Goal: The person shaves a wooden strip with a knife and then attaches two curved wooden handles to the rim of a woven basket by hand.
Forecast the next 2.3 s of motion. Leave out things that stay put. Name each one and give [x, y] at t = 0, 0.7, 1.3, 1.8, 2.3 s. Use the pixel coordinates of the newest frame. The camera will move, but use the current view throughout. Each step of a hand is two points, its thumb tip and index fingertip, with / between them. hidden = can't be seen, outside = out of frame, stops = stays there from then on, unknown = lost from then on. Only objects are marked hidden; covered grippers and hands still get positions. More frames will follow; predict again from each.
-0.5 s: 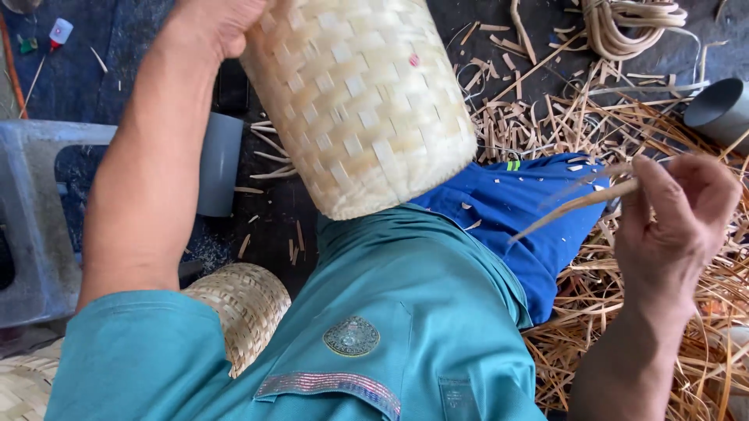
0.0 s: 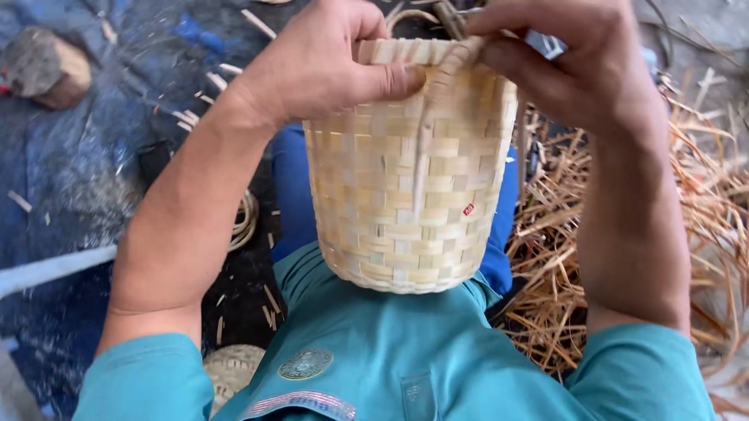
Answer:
woven bamboo basket: [410, 170] [430, 164] stops
curved wooden handle: [466, 53] [484, 67] [483, 65] [508, 42] [506, 45]
left hand: [416, 86]/[378, 75] [446, 142]/[428, 67] [418, 187]/[426, 32] [439, 203]/[429, 154] [441, 184]/[426, 143]
right hand: [497, 48]/[491, 35] [498, 59]/[481, 55] [486, 63]/[476, 56] [530, 44]/[508, 39] [532, 49]/[511, 47]

